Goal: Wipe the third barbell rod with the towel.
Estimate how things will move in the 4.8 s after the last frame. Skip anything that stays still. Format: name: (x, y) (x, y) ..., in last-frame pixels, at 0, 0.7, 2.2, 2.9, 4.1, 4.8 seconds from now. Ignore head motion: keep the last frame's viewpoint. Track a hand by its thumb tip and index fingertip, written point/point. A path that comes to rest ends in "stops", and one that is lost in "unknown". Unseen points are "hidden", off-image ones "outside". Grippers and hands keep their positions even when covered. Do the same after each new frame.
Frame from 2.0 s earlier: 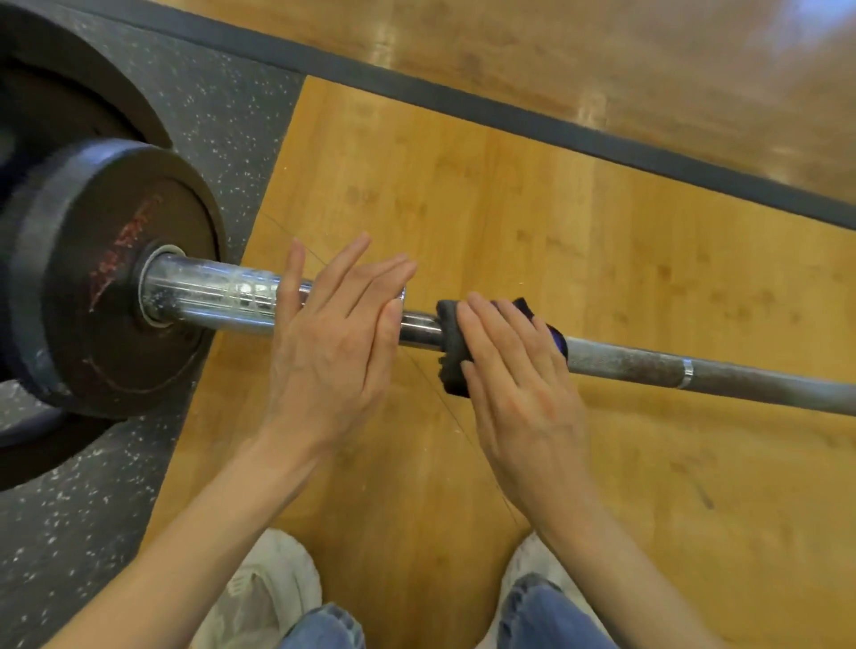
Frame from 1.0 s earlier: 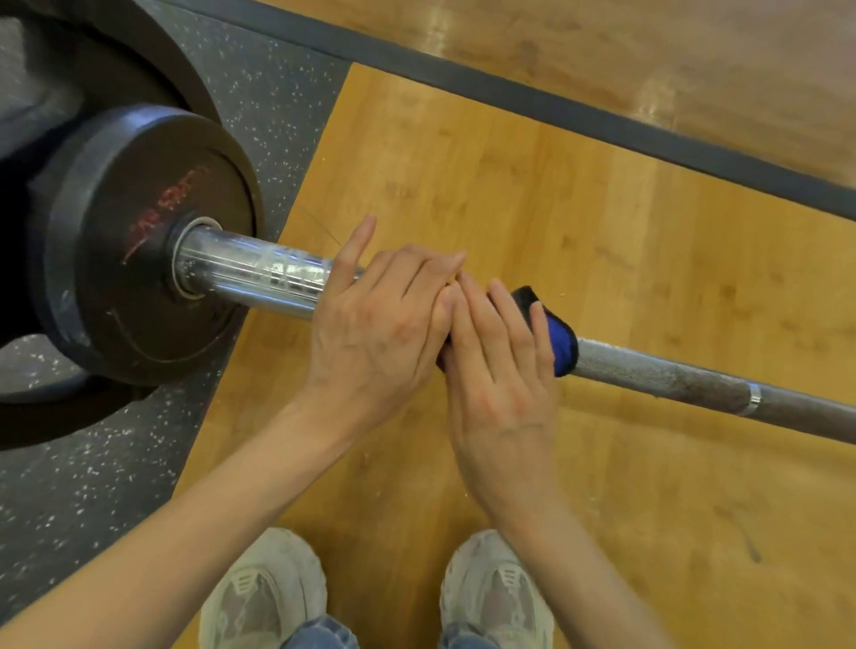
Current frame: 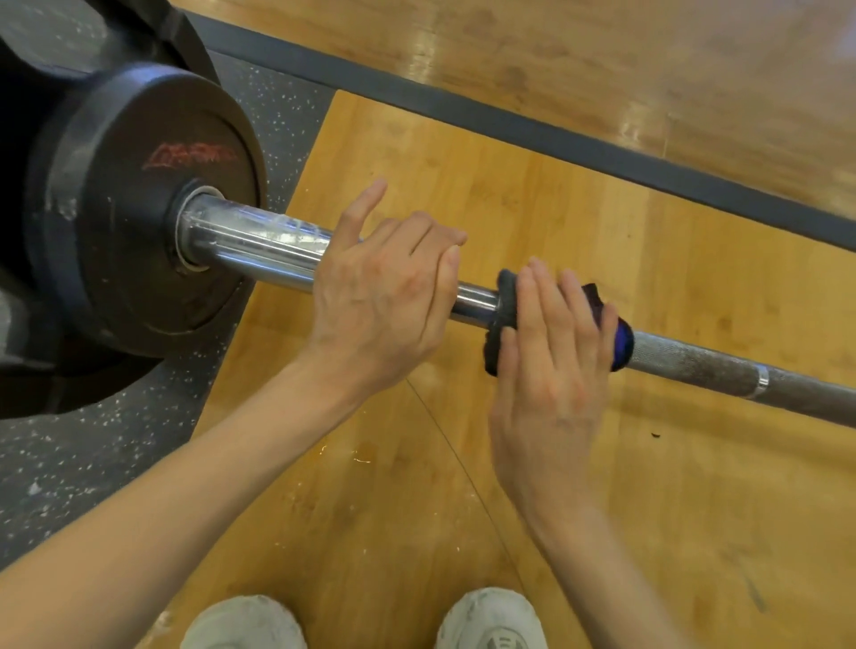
dark gray and blue towel: (556, 325) (570, 283) (570, 345) (505, 426) (537, 455) (469, 434)
steel barbell with black plates: (302, 256) (316, 202) (302, 273) (251, 380) (241, 402) (304, 420)
left hand: (441, 234)/(446, 240) (450, 177)/(448, 182) (432, 273)/(436, 245) (397, 357)/(411, 342) (391, 378)/(407, 350) (245, 406)/(278, 335)
right hand: (530, 323)/(537, 269) (549, 286)/(568, 231) (542, 343)/(540, 293) (457, 457)/(454, 389) (490, 442)/(484, 422) (462, 371)/(474, 395)

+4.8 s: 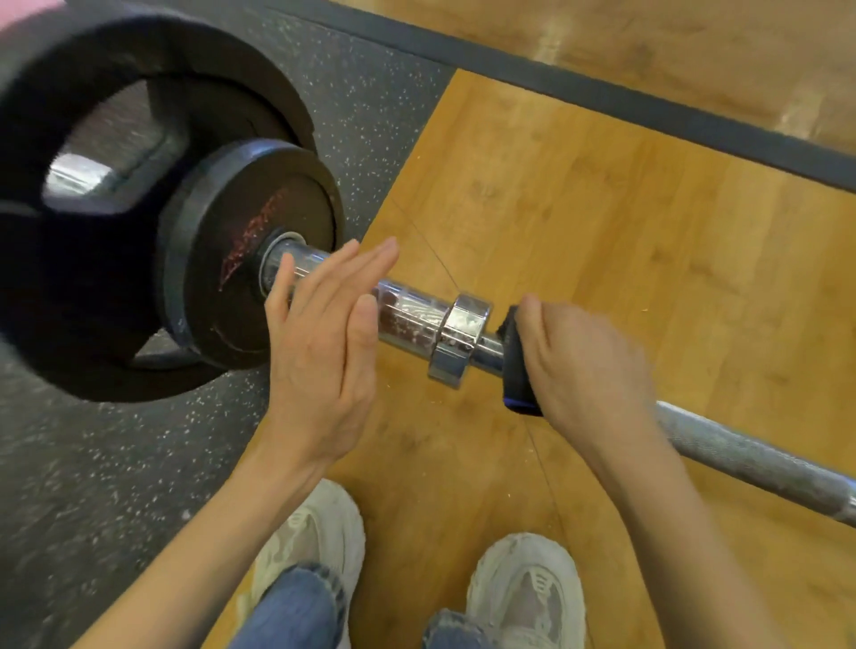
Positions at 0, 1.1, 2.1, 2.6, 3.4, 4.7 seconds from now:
dark gray and blue towel: (532, 364) (459, 344) (463, 338) (461, 354) (501, 280) (539, 193)
steel barbell with black plates: (395, 314) (376, 312) (404, 317) (403, 309) (431, 253) (494, 165)
left hand: (355, 288)/(385, 245) (353, 285)/(377, 237) (382, 281)/(406, 249) (382, 275)/(407, 239) (419, 204)/(442, 191) (482, 90)/(481, 139)
right hand: (535, 307)/(543, 329) (413, 336)/(447, 287) (446, 295)/(471, 264) (427, 356)/(459, 305) (474, 253)/(508, 218) (516, 202)/(552, 158)

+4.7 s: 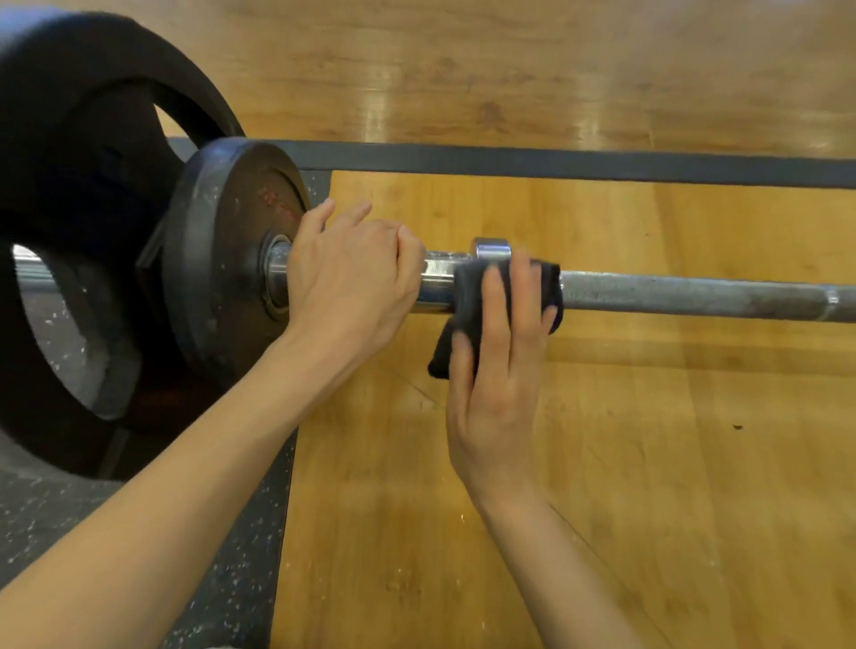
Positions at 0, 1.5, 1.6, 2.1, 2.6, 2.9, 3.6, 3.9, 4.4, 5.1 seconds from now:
dark gray and blue towel: (499, 308) (501, 446) (509, 471) (487, 484) (514, 515) (516, 483) (509, 506) (511, 445) (503, 429) (394, 433)
steel barbell with black plates: (431, 281) (418, 440) (417, 452) (415, 500) (415, 543) (416, 539) (414, 503) (384, 492) (324, 497) (274, 496)
left hand: (397, 222)/(402, 253) (385, 403)/(380, 352) (384, 414)/(379, 361) (383, 473)/(375, 401) (384, 519)/(372, 434) (383, 513)/(372, 430) (382, 471)/(378, 391) (349, 469)/(350, 364) (243, 471)/(243, 367) (199, 465)/(210, 365)
right hand: (479, 323)/(498, 270) (468, 404)/(459, 368) (463, 484)/(470, 411) (479, 411)/(460, 458) (446, 450)/(471, 496) (432, 444)/(463, 487) (478, 500)/(473, 435) (450, 432)/(455, 404) (441, 430)/(452, 391) (363, 442)/(378, 388)

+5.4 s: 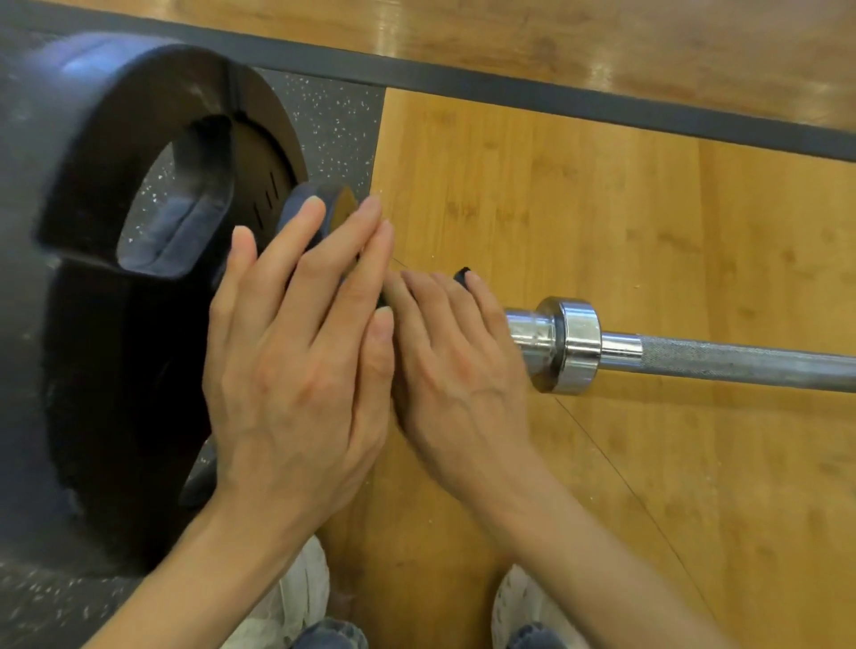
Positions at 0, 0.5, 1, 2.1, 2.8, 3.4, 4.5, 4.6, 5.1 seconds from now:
dark gray and blue towel: (441, 310) (515, 329) (454, 304) (489, 301) (516, 309) (446, 277) (445, 274) (451, 283) (444, 281)
steel barbell with black plates: (415, 335) (422, 316) (416, 312) (402, 300) (410, 288) (387, 278) (383, 273) stops
left hand: (369, 279)/(364, 210) (370, 262)/(364, 191) (373, 244)/(366, 170) (339, 273)/(335, 183) (341, 247)/(341, 170) (341, 238)/(345, 166) (344, 235)/(347, 158) (341, 236)/(344, 158) (342, 230)/(343, 167)
right hand: (405, 311)/(410, 272) (489, 321)/(500, 275) (427, 305)/(434, 260) (456, 318)/(464, 262) (489, 326)/(499, 264) (415, 258)/(420, 261) (414, 243)/(421, 264) (421, 317)/(433, 264) (396, 283)/(422, 257)

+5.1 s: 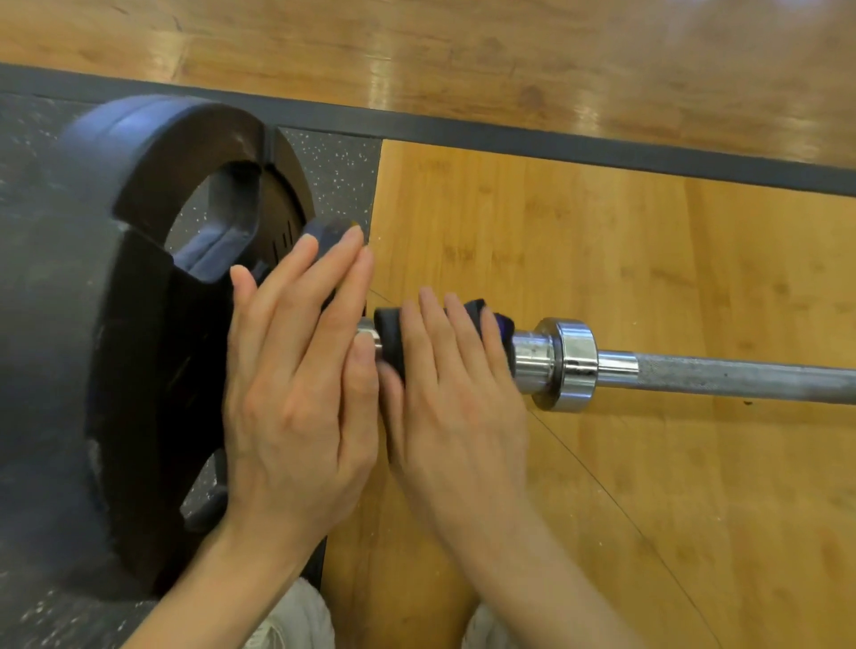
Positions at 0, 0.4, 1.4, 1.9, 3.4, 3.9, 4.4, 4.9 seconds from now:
dark gray and blue towel: (444, 341) (474, 345) (438, 347) (476, 355) (508, 308) (497, 259) (436, 226) (510, 240)
steel barbell with black plates: (385, 348) (390, 355) (386, 351) (394, 351) (410, 295) (411, 250) (480, 239) (419, 212)
left hand: (344, 314)/(344, 248) (345, 317)/(347, 248) (341, 310)/(343, 243) (338, 310)/(340, 242) (335, 231)/(330, 162) (340, 186)/(323, 110) (350, 108)/(347, 57) (348, 141)/(345, 77)
right hand: (397, 348)/(422, 315) (430, 320)/(458, 323) (420, 366)/(437, 305) (449, 381)/(455, 315) (484, 319)/(506, 260) (460, 277)/(493, 220) (409, 268)/(406, 188) (497, 257)/(509, 186)

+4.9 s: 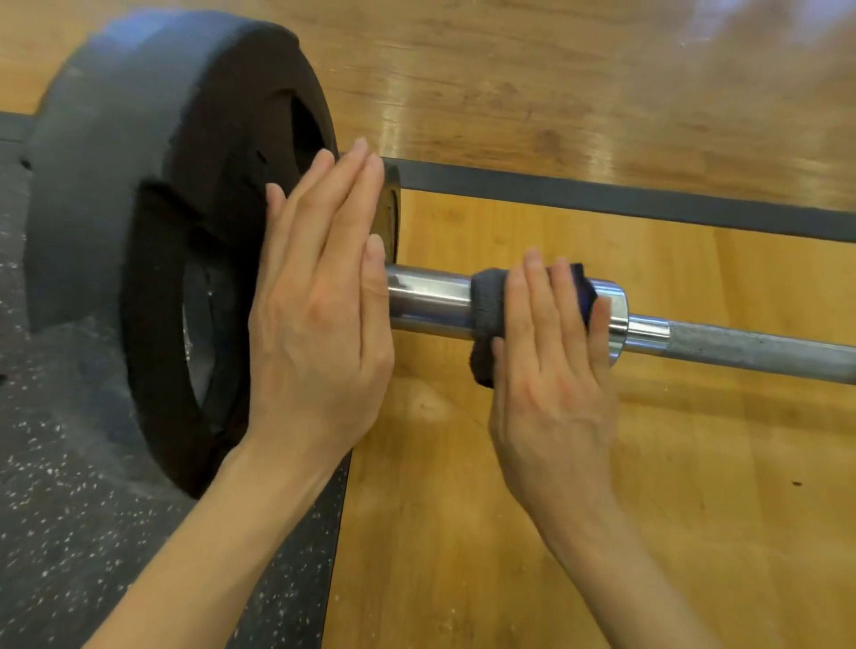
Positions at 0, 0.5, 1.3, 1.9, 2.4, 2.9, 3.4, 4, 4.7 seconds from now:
dark gray and blue towel: (532, 318) (536, 300) (517, 309) (472, 376) (500, 425) (440, 484) (491, 534) (411, 509) (502, 498)
steel barbell with black plates: (431, 301) (437, 284) (417, 305) (401, 374) (392, 447) (411, 552) (394, 599) (407, 568) (405, 559)
left hand: (351, 230)/(350, 156) (369, 177)/(369, 120) (353, 251)/(345, 171) (337, 275)/(312, 180) (321, 406)/(316, 304) (328, 503)/(320, 371) (326, 565)/(325, 435) (329, 529)/(323, 409) (328, 487)/(315, 373)
right hand: (517, 335)/(532, 262) (523, 336)/(551, 255) (485, 312)/(503, 264) (467, 349)/(464, 333) (467, 414)/(468, 385) (405, 477)/(408, 454) (464, 524)/(457, 492) (375, 466)/(393, 470) (444, 514)/(475, 478)

